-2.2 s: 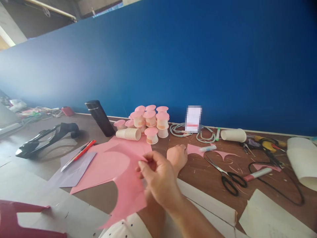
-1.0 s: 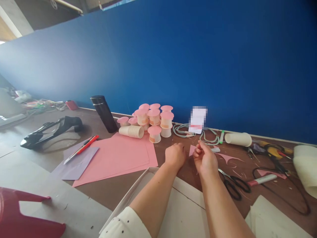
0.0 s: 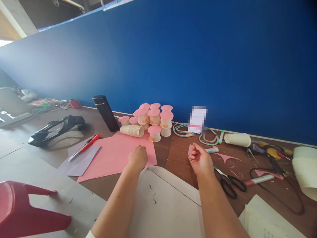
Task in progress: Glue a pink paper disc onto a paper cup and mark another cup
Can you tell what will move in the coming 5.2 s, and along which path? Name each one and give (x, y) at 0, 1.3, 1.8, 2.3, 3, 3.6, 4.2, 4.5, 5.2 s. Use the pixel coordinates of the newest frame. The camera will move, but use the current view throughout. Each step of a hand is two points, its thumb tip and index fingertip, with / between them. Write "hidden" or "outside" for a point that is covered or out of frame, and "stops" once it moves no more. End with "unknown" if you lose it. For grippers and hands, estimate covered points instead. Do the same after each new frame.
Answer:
pink paper sheet: (116, 154) (116, 154) (116, 154) (116, 154) (114, 154) (112, 153) (100, 158) (109, 153) (171, 160)
left hand: (143, 156)/(145, 155) (140, 159)/(144, 155) (142, 160)/(144, 157) (142, 159)/(143, 160) (143, 154)/(144, 155) (135, 151)/(137, 150) (128, 140)/(131, 137) (145, 148)/(149, 145) (186, 183)/(191, 178)
right hand: (195, 144)/(195, 144) (186, 146)/(186, 147) (166, 160)/(163, 157) (162, 171)/(159, 170) (157, 175)/(155, 175) (157, 173)/(154, 173) (156, 172)/(151, 164) (172, 150)/(168, 151) (197, 152)/(196, 148)

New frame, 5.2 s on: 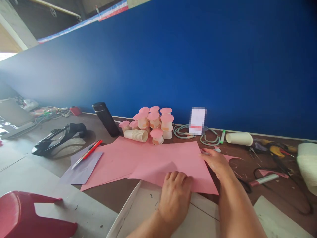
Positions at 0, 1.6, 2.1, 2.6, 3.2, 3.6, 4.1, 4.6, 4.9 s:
pink paper sheet: (173, 164) (179, 164) (189, 164) (208, 167) (201, 173) (197, 170) (200, 170) (204, 169) (209, 169)
black-handled scissors: (243, 184) hidden hidden hidden (247, 178) stops
left hand: (189, 187)/(194, 181) (190, 188)/(192, 189) (202, 188)/(203, 189) (222, 199)/(219, 197) (189, 173)/(182, 164) (175, 165)/(168, 158) (176, 166)/(170, 160) (177, 165)/(171, 154) (180, 167)/(177, 157)

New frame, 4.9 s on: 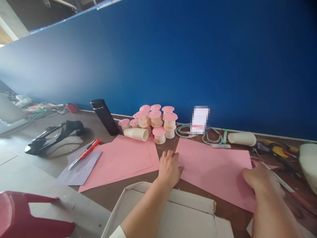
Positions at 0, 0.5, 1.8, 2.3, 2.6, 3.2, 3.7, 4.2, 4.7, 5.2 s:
pink paper sheet: (214, 171) (210, 170) (227, 172) stops
white paper cup: (242, 139) (242, 139) hidden (198, 138) (184, 140) (174, 136) (179, 137) (186, 141) stops
left hand: (182, 167)/(180, 157) (186, 170)/(182, 166) (190, 150)/(187, 152) (189, 146)/(179, 133) (188, 145)/(180, 137) (179, 140)/(168, 134) (183, 143)/(173, 133) (188, 147)/(181, 135) (188, 149)/(182, 138) (187, 147)/(177, 137)
right hand: (243, 168)/(248, 161) (221, 155)/(220, 147) unknown

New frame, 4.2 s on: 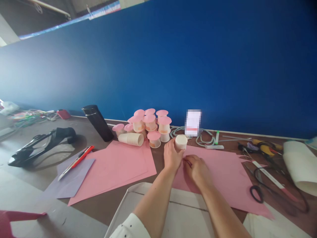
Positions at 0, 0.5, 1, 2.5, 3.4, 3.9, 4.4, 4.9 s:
white marker with pink cap: (270, 177) (270, 177) (270, 177) (270, 177) hidden hidden hidden (201, 149)
left hand: (182, 150)/(176, 138) (183, 152)/(177, 141) (182, 150)/(172, 140) (171, 153)/(175, 142) (179, 163)/(182, 164) (179, 164)/(181, 166) (178, 164)/(182, 165) (179, 152)/(184, 145)
right hand: (187, 161)/(183, 159) (186, 161)/(183, 159) (186, 161)/(183, 159) (192, 161)/(192, 151) (237, 159)/(238, 156) unknown

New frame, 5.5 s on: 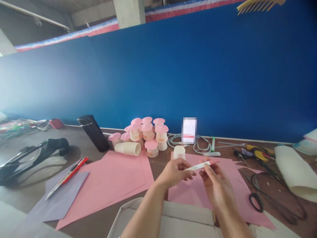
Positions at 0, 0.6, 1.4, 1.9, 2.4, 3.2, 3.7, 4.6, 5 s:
white marker with pink cap: (199, 167) (200, 186) (203, 164) (201, 167) (206, 166) (214, 165) (204, 165) (187, 165) (186, 166)
left hand: (196, 171)/(191, 169) (185, 157)/(187, 162) (197, 171)/(194, 181) (196, 174)/(190, 186) (169, 160)/(167, 169) (172, 155)/(180, 146) (173, 158)/(182, 151) stops
right hand: (205, 165)/(205, 159) (196, 170)/(189, 166) (197, 167)/(194, 169) (194, 167)/(193, 171) unknown

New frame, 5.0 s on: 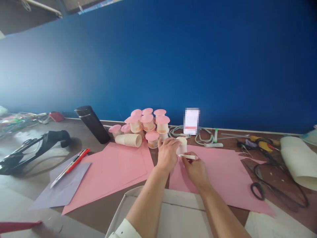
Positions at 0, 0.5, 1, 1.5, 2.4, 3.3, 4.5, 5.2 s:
white marker with pink cap: (188, 157) (188, 157) (191, 157) (196, 155) (198, 150) (196, 145) hidden (182, 134)
right hand: (183, 156)/(183, 156) (183, 156)/(184, 156) (187, 156)/(187, 157) (191, 156)/(190, 157) (192, 150)/(193, 155) (191, 146)/(191, 150) unknown

